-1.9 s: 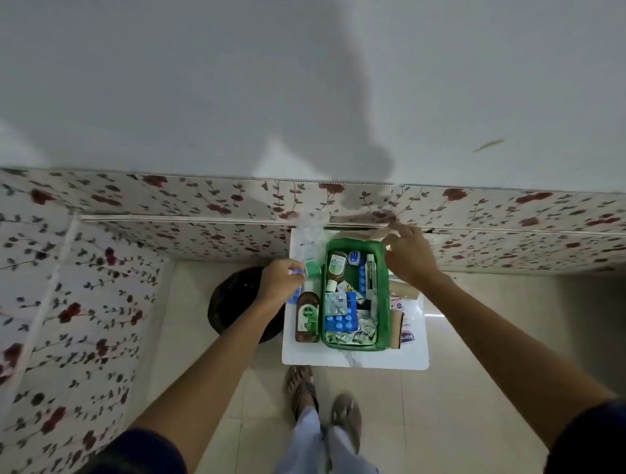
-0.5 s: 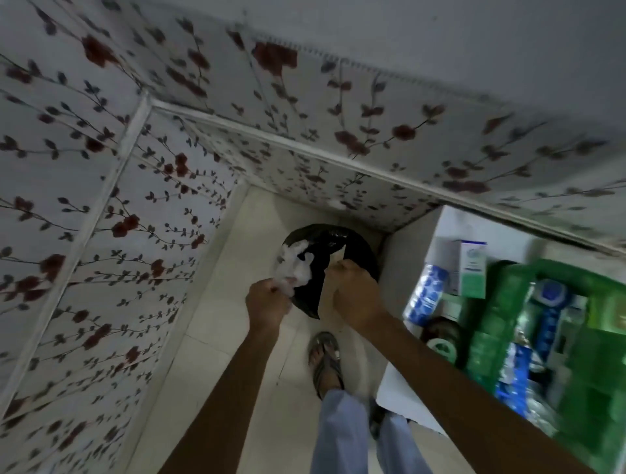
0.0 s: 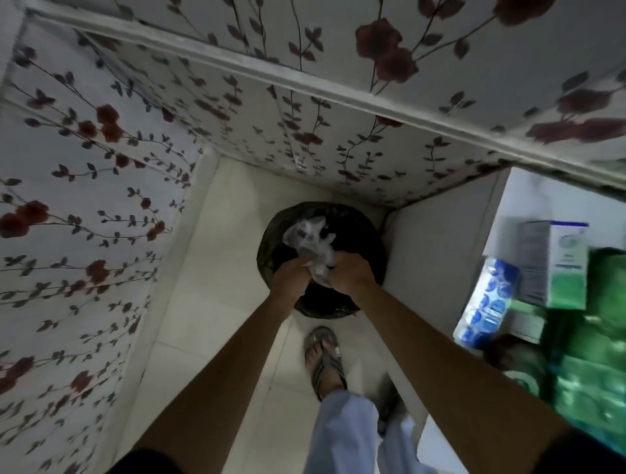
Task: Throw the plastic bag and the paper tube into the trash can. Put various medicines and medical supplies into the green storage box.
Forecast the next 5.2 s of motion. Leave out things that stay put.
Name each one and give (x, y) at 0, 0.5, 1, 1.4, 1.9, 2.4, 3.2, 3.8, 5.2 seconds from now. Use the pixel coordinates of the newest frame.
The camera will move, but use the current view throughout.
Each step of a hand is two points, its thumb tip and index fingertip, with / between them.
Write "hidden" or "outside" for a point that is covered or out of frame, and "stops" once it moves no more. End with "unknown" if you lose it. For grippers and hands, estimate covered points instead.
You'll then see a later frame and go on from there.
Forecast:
crumpled clear plastic bag: (310, 244) (323, 258) stops
brown Dettol bottle: (518, 362) (518, 362) (518, 362) (518, 362) (518, 362) (518, 362) (518, 362) hidden outside
left hand: (309, 270)/(319, 268) (343, 304)/(360, 293) (556, 425)/(522, 381) outside outside outside outside outside outside
right hand: (327, 270)/(331, 276) (478, 320)/(445, 304) outside outside outside outside outside outside outside

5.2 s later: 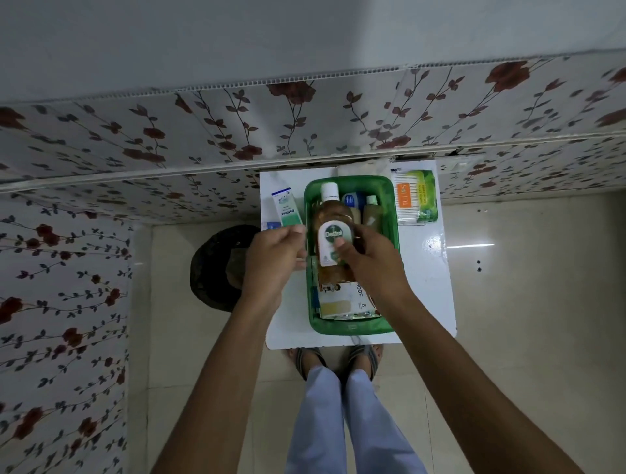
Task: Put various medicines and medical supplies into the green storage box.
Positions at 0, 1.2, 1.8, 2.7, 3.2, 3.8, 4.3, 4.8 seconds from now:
blue pill blister strip: (273, 226) (237, 235) (301, 254) (381, 263) stops
white and green medicine carton: (287, 207) (284, 197) (336, 312) (347, 308) stops
cotton swab packet: (415, 196) (415, 196) (415, 196) (415, 196) (411, 187) (419, 196) (456, 195) (358, 213)
left hand: (301, 227)/(313, 229) (230, 223)/(236, 217) (293, 241)/(293, 233) (368, 263)/(367, 242) (339, 211)/(339, 194) (321, 213)/(328, 203) (324, 210)/(333, 200) (332, 222)/(335, 203)
right hand: (334, 237)/(336, 231) (278, 192)/(286, 165) (342, 324)/(339, 297) (430, 257)/(419, 249) (393, 203)/(429, 200) (419, 205)/(422, 203) (461, 212)/(458, 203) (391, 231)/(396, 201)

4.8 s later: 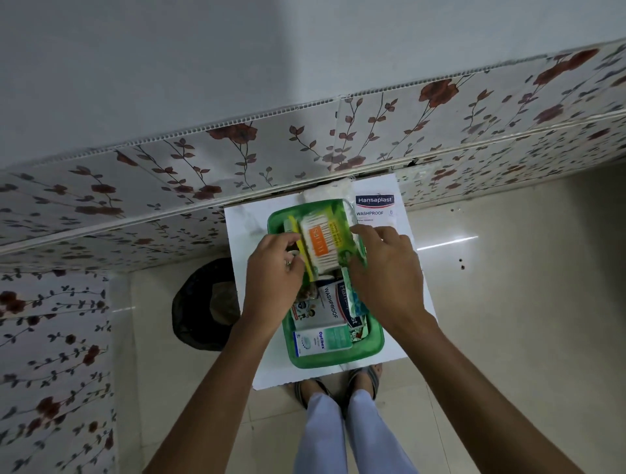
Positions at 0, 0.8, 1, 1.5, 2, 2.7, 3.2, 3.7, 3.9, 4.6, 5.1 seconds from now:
Hansaplast plaster packet: (376, 211) (376, 211) (376, 211) (389, 216) (427, 158) (328, 270) (312, 300) (295, 309) stops
white gauze roll: (328, 192) (328, 192) (328, 192) (328, 192) (328, 192) (328, 192) (328, 192) (328, 191) (324, 193) (338, 292) (302, 324)
left hand: (298, 253)/(299, 233) (313, 265)/(318, 238) (304, 236)/(308, 220) (301, 191)/(303, 199) (316, 179)/(318, 189) (322, 258)/(325, 248) (294, 263)/(298, 248) (276, 232)/(272, 202) (270, 238)/(269, 203) (281, 290)/(266, 250) (281, 297)/(266, 258)
right hand: (357, 254)/(358, 223) (348, 242)/(348, 245) (380, 207)/(383, 186) (377, 213)/(387, 207) (425, 180)/(420, 175) (335, 262)/(332, 253) (342, 302)/(332, 271) (341, 196)/(329, 174) (346, 204)/(333, 181) (361, 284)/(346, 262) (326, 307)/(321, 310)

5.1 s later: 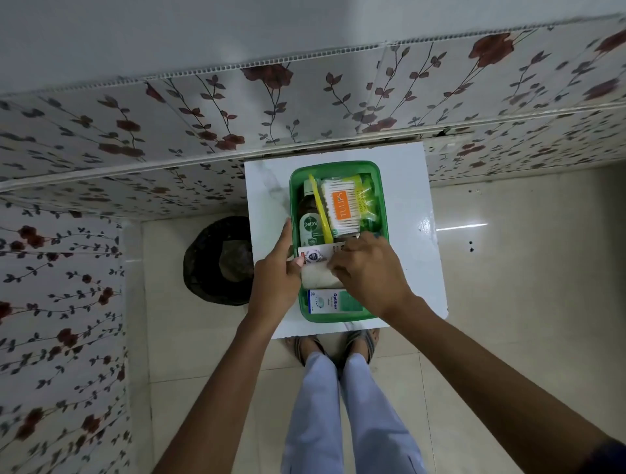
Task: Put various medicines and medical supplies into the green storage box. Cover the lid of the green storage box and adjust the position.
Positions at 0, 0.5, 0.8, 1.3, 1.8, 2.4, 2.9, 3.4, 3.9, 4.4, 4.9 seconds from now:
green storage box: (340, 241) (340, 242) (309, 243) (315, 237) (333, 235) (334, 234) (332, 233) (339, 235) (338, 235) (348, 245) (347, 242)
green lid with yellow label: hidden hidden (368, 242) (404, 213) (359, 222) (333, 230) (330, 229) (338, 232) (337, 232) (348, 242) (347, 239)
left hand: (299, 253)/(286, 213) (286, 244)/(290, 242) (252, 246)/(260, 235) (263, 248)/(269, 238) (292, 223)/(284, 203) (299, 211)/(298, 201) (293, 213)/(296, 212) (297, 213)/(298, 213) (298, 226)/(292, 215) (302, 177)/(299, 172) (304, 228)/(302, 229)
right hand: (341, 267)/(336, 270) (389, 246)/(392, 239) (379, 247)/(383, 246) (425, 225)/(430, 215) (353, 243)/(365, 217) (332, 252)/(355, 195) (361, 231)/(359, 191) (382, 207)/(374, 191) (387, 200)/(374, 185) (373, 154)/(371, 159) (382, 209)/(382, 211)

